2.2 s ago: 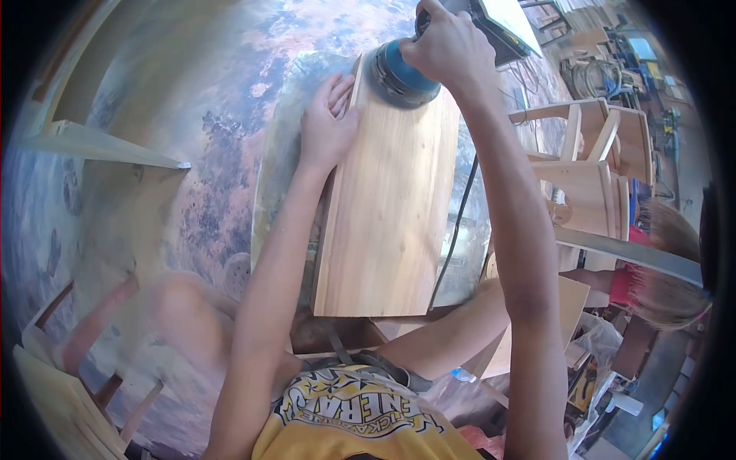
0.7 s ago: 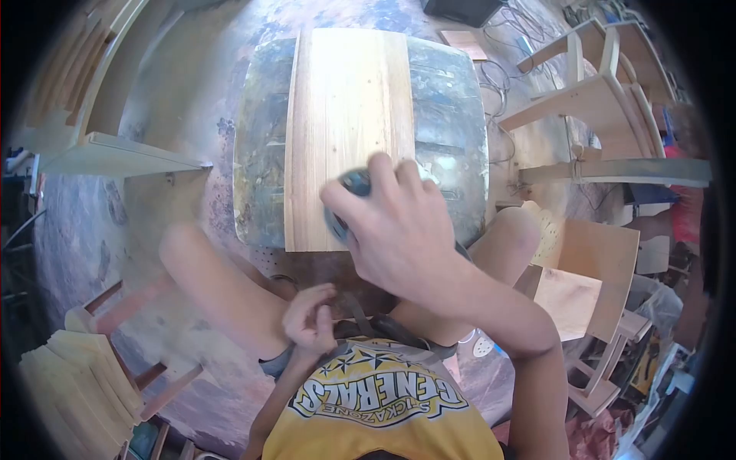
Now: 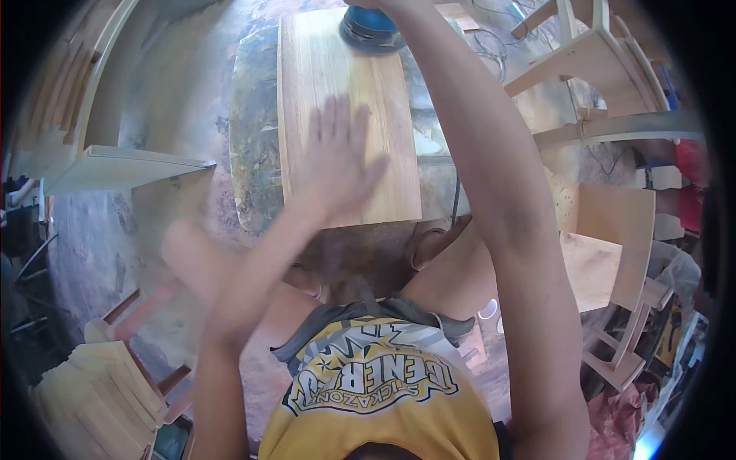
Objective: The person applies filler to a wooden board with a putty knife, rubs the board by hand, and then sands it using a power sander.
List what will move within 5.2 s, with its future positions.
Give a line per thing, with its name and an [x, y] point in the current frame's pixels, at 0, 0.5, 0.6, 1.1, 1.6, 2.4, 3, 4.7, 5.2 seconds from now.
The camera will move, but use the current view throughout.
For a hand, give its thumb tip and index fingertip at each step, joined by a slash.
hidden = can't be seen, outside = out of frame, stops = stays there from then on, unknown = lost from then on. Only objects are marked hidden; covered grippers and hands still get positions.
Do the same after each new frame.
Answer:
blue orbital power sander: [373, 21] [379, 32] [381, 34] [382, 160] [354, 229] [359, 170] [349, 120] outside outside

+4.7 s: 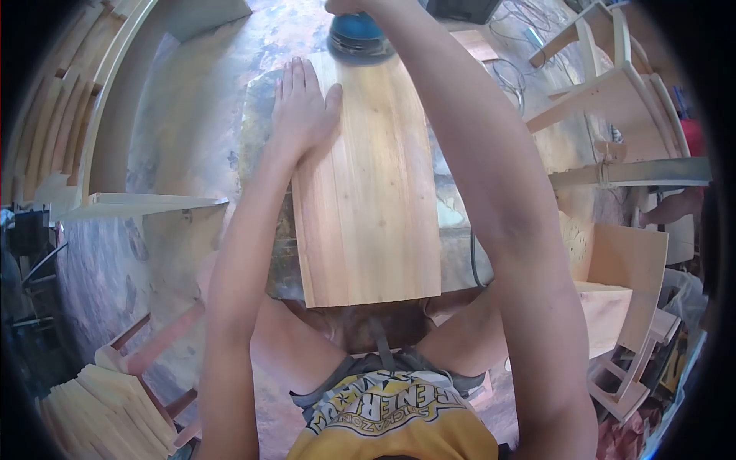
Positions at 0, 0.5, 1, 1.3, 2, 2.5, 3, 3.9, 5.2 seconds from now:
blue orbital power sander: [360, 29] [359, 30] [374, 33] [394, 56] [392, 101] [378, 147] [384, 170] [397, 213] [523, 224]
left hand: [333, 76]/[298, 53] [397, 197]/[372, 134] [368, 133]/[319, 90] [391, 185]/[356, 126] [336, 240]/[351, 194] [336, 269]/[342, 242] [318, 145]/[346, 120] [357, 336]/[337, 322] [338, 310]/[313, 304]
right hand: [348, 0]/outside outside [365, 4]/outside [381, 26]/outside [381, 68]/[376, 33] [364, 127]/[347, 83] [379, 150]/[374, 112] [404, 196]/[392, 153] [532, 203]/[559, 160]

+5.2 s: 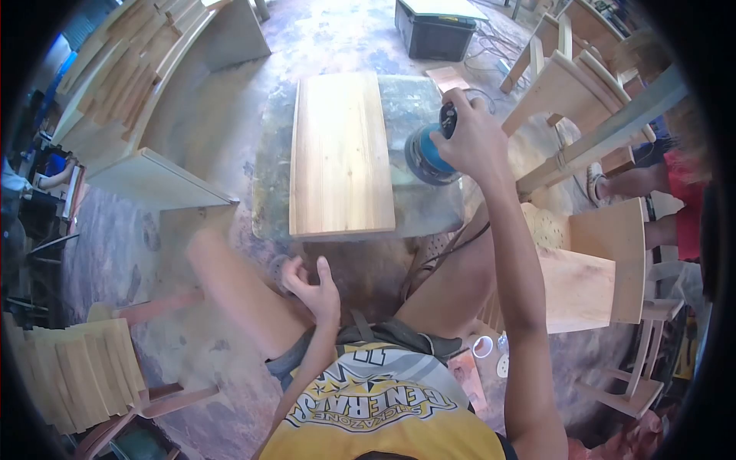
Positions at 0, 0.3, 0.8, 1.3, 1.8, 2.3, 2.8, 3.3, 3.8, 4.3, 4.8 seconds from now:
blue orbital power sander: [438, 147] [463, 113] [494, 126] [490, 59] [260, 98] [214, 133] [186, 161] [217, 148] [196, 164] [193, 169] [217, 136]
wooden board box: [340, 152] [342, 151] [339, 175] [336, 150] [341, 143] [339, 147] [338, 147] [344, 144] [343, 152] stops
left hand: [316, 252]/[298, 251] [317, 206]/[282, 196] [326, 249]/[319, 242] [304, 219]/[278, 198] [298, 185]/[286, 154] [297, 185]/[292, 164] [297, 185]/[291, 167] [301, 188]/[295, 168] [300, 186]/[293, 167] [303, 187]/[296, 170] [306, 186]/[300, 168]
right hand: [439, 130]/[450, 100] [477, 107]/[501, 96] [519, 126]/[508, 128] [515, 44]/[534, 35] [260, 82]/[232, 54] [208, 119]/[197, 91] [181, 134]/[175, 118] [202, 119]/[191, 103] [190, 138]/[174, 118] [197, 144]/[178, 122] [214, 120]/[200, 94]

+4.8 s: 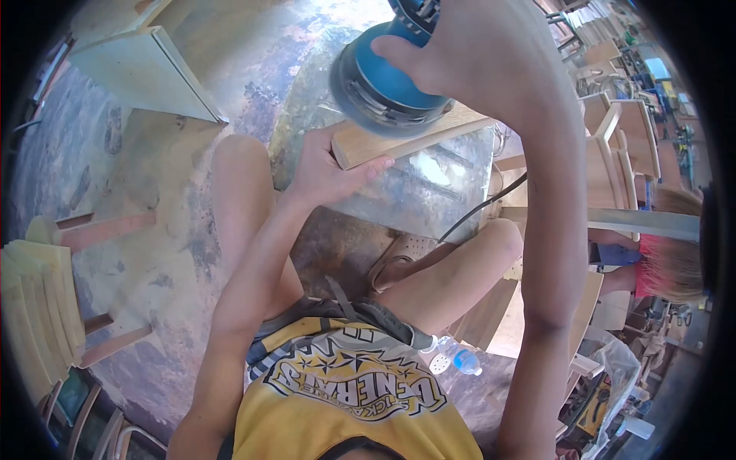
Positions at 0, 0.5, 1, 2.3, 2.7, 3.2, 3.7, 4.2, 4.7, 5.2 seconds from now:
blue orbital power sander: [394, 69] [421, 73] [366, 82] [459, 73] [484, 86] [517, 87] [539, 93] [553, 97] [568, 109] [569, 106]
wooden board box: [416, 133] [417, 138] [416, 139] [427, 137] [425, 140] [446, 137] [445, 137] [455, 138] [440, 140] [444, 135]
left hand: [385, 163]/[382, 136] [385, 162]/[383, 128] [387, 160]/[385, 132] [385, 163]/[378, 121] [386, 164]/[384, 123] [377, 168]/[372, 127] [369, 173]/[365, 125] [373, 184]/[367, 131] [361, 183]/[351, 134] [364, 172]/[348, 134]
right hand: [408, 45]/outside [436, 44]/[448, 3] [404, 44]/outside [478, 50]/[487, 25] [501, 61]/[514, 35] [534, 64]/[543, 44] [559, 71]/[563, 53] [573, 77]/[579, 62] [586, 89]/[591, 77] [584, 87]/[591, 75]

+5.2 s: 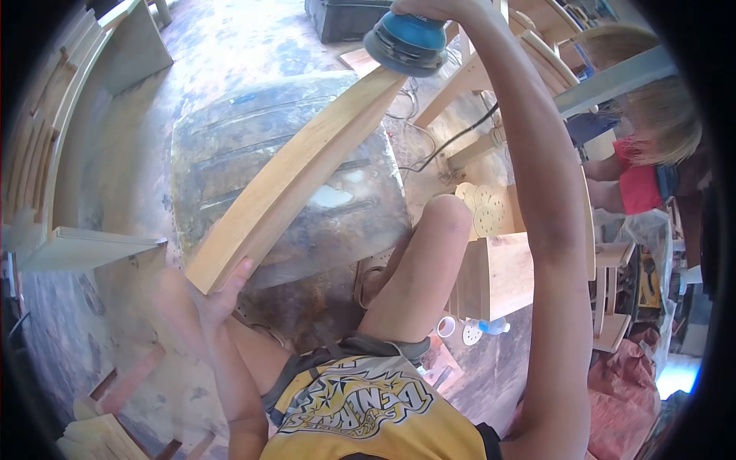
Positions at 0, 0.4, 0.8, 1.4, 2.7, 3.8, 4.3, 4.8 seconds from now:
blue orbital power sander: [409, 37] [372, 59] [402, 53] [425, 36] [170, 218] [368, 82] [275, 126] [246, 106]
wooden board box: [299, 170] [291, 178] [295, 174] [301, 166] [269, 208] [246, 239] [258, 226] [259, 217]
left hand: [245, 260]/[219, 234] [247, 262]/[217, 234] [243, 264]/[213, 243] [243, 256]/[214, 229] [245, 251]/[231, 228] [312, 305]/[317, 281] [332, 308]/[333, 280] [323, 302]/[321, 284]
right hand: [409, 4]/outside [366, 21]/outside [396, 15]/outside [420, 11]/outside [148, 192]/[122, 166] [360, 54]/[352, 25] [255, 112]/[249, 81] [236, 86]/[235, 68]

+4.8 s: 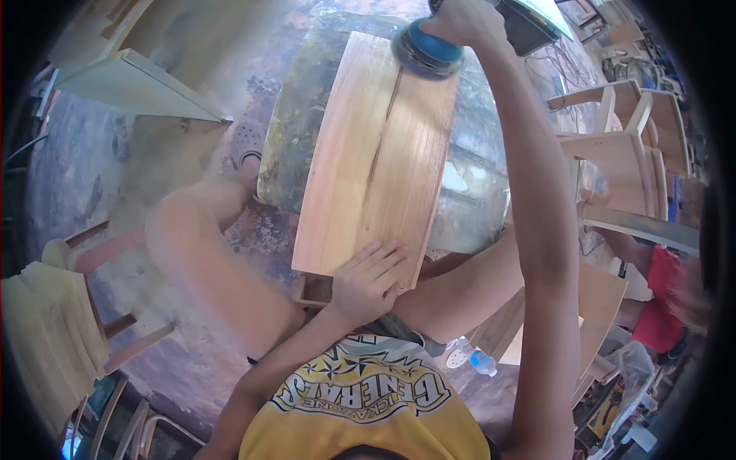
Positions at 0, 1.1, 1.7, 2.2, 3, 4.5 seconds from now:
blue orbital power sander: [430, 44] [361, 23] [440, 51] [406, 30] [447, 61] [449, 65]
left hand: [396, 274]/[406, 258] [397, 272]/[408, 259] [317, 229]/[301, 214] [320, 226]/[301, 205] stops
right hand: [434, 20]/[441, 4] outside [453, 29]/[460, 13] [415, 7]/outside [464, 37]/[466, 21] [466, 49]/[472, 32]

